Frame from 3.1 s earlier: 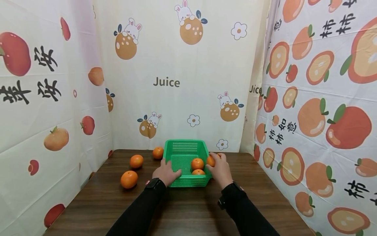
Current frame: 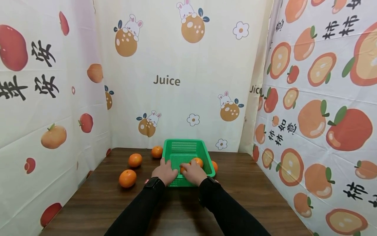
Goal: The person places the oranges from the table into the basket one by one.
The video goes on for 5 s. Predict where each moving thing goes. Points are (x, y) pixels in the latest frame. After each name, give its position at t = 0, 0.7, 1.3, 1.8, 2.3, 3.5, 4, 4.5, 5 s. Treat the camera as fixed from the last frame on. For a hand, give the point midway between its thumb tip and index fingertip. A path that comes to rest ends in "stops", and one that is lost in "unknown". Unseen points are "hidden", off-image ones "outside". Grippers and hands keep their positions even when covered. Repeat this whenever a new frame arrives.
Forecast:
orange: (213, 167) (213, 167) (213, 167) (213, 167) (213, 167) hidden hidden (220, 181) (220, 186)
right hand: (181, 170) (178, 171) (178, 173) (178, 170) (191, 164) (209, 169) (207, 176) (216, 179) (214, 179)

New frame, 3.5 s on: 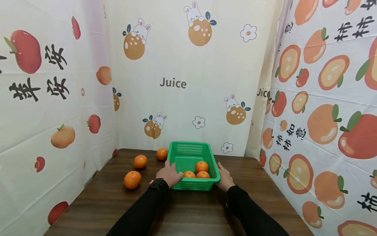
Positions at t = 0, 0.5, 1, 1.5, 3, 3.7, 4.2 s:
orange: hidden hidden (225, 185) (225, 190) (228, 175) (223, 167) (212, 162)
right hand: (213, 173) (212, 179) (221, 183) (219, 183) (224, 175) (217, 167) (206, 164)

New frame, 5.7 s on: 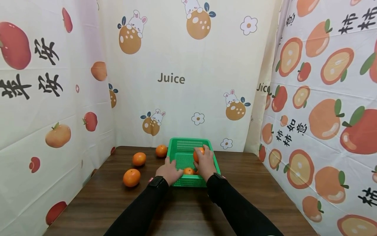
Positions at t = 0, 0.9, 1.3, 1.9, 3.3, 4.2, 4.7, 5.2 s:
orange: (200, 155) (199, 153) (198, 153) (196, 153) (193, 155) (191, 157) (190, 162) (188, 164)
right hand: (194, 156) (193, 153) (194, 152) (190, 154) (189, 158) (185, 160) (182, 166) (183, 166)

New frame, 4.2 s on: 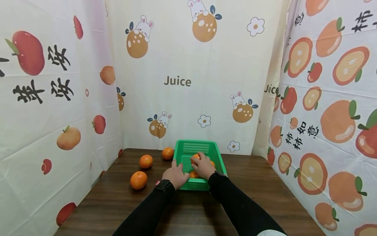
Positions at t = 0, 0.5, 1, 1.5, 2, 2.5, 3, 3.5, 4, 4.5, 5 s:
orange: (197, 160) (196, 164) (195, 166) stops
left hand: (185, 170) (185, 170) (185, 170) (185, 170) (185, 170) (186, 169) (184, 166) (147, 168) (142, 177) (151, 182) (150, 184)
right hand: (191, 163) (188, 168) (189, 168) (209, 162) (217, 171) unknown

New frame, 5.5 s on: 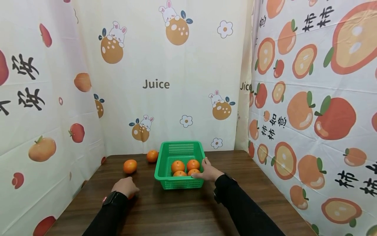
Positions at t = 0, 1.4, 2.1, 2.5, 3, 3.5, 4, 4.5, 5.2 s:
left hand: (133, 187) (133, 184) (137, 182) (137, 181) (140, 173) (144, 170) (148, 167) (153, 164) (161, 160)

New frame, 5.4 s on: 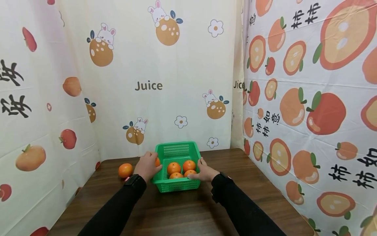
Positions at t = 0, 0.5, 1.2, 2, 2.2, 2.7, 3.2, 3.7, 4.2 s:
orange: (154, 162) (161, 162) (166, 164) (166, 167) (167, 168) (167, 169) (167, 171) stops
left hand: (159, 162) (167, 162) (172, 164) (172, 168) (172, 169) (172, 169) (171, 173) (171, 176) (171, 176)

